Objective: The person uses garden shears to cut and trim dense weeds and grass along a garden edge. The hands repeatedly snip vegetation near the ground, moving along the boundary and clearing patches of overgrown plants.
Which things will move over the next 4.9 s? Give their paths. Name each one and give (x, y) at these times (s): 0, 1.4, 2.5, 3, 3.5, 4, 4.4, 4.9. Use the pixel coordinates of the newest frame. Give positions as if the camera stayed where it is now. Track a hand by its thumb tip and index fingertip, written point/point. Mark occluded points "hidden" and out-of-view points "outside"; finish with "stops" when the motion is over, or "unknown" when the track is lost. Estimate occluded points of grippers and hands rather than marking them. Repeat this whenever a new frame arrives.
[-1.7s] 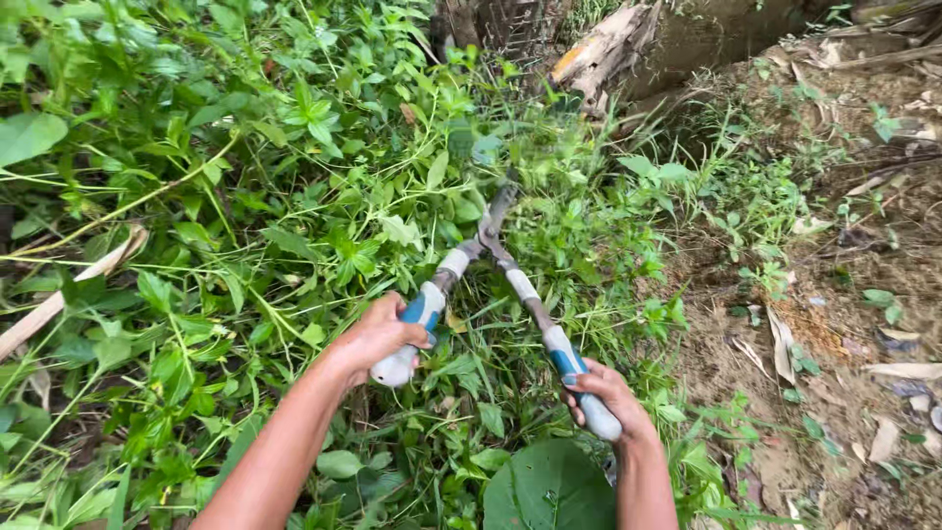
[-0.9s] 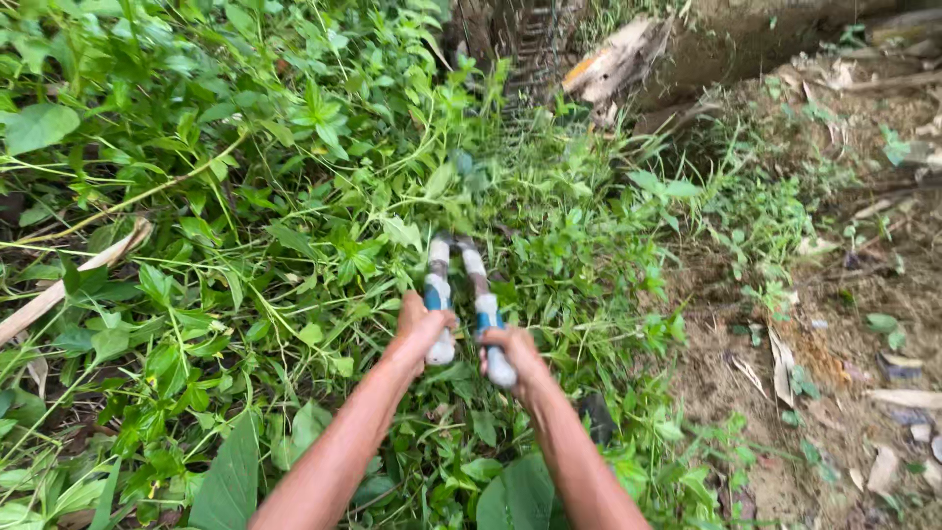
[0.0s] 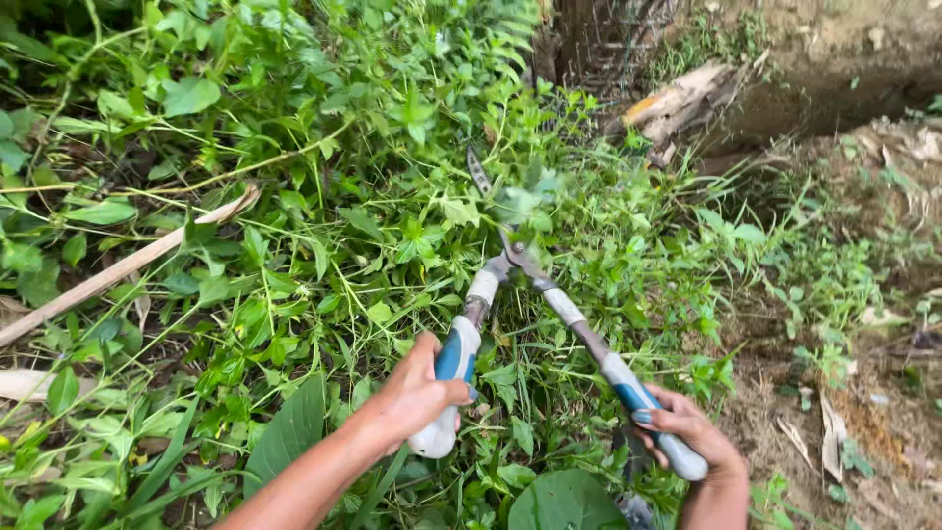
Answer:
garden shears with blue and white handles: (512, 258) (393, 222) (427, 257) (436, 243) (372, 266) (268, 238) (271, 201) (268, 193)
left hand: (466, 398)/(445, 370) (316, 340)/(308, 321) (413, 336)/(408, 324) (358, 399)/(354, 371) outside/(253, 484) (209, 416)/(201, 380) (264, 346)/(242, 322) (184, 356)/(176, 321)
right hand: (647, 419)/(631, 406) (512, 333)/(506, 326) (446, 346)/(448, 345) (591, 368)/(585, 348) (577, 381)/(556, 354) (396, 365)/(403, 358) (377, 333)/(382, 326) (395, 335)/(397, 320)

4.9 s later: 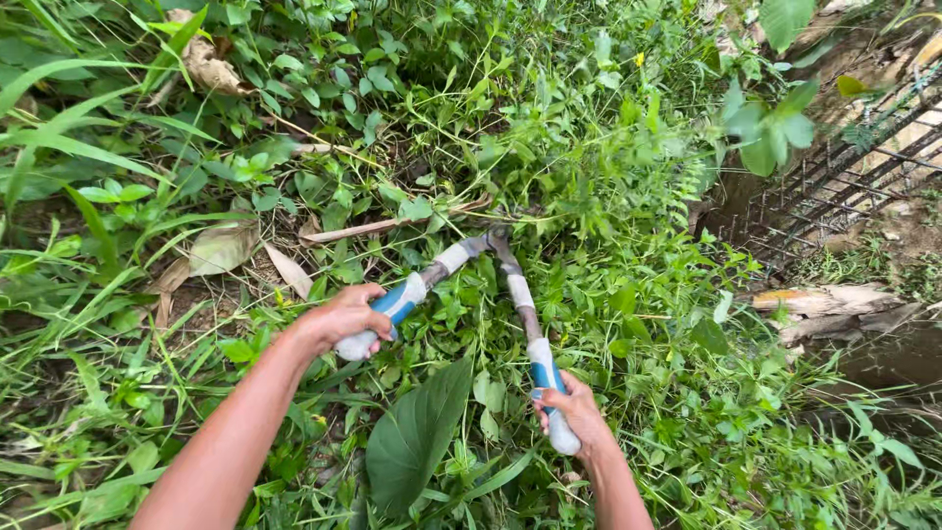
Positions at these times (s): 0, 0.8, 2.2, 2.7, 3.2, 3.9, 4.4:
garden shears with blue and white handles: (496, 238) (530, 252) (278, 313) (211, 283) (216, 257) (297, 225) (287, 209)
left hand: (389, 334)/(391, 304) (500, 343)/(487, 322) outside/(95, 498) (76, 520)/(83, 465) (177, 451)/(169, 428) (236, 391)/(223, 375) (292, 330)/(262, 310)
right hand: (540, 394)/(542, 381) (517, 362)/(514, 361) (460, 467)/(458, 441) (363, 431)/(370, 407) (324, 408)/(336, 375) (400, 363)/(402, 344) (350, 323)/(361, 305)

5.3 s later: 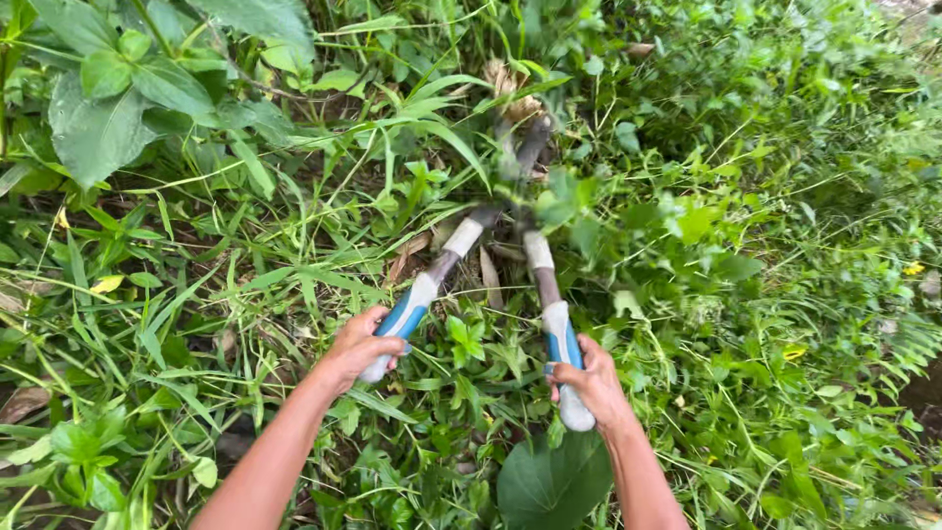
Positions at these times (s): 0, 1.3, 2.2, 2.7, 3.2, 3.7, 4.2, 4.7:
garden shears with blue and white handles: (511, 209) (465, 281) (459, 281) (356, 300) (346, 315) (338, 272) (361, 255) (382, 200)
left hand: (405, 352)/(401, 329) (379, 438)/(366, 423) (324, 464)/(311, 437) outside/(192, 525) outside (225, 493)/(211, 464) (305, 455)/(289, 431) (303, 395)/(292, 374)
right hand: (552, 371)/(556, 351) (534, 446)/(538, 426) (582, 456)/(573, 430) (484, 496)/(483, 466) (495, 503)/(489, 469) (443, 449)/(440, 421) (420, 440)/(427, 410) (456, 383)/(458, 358)

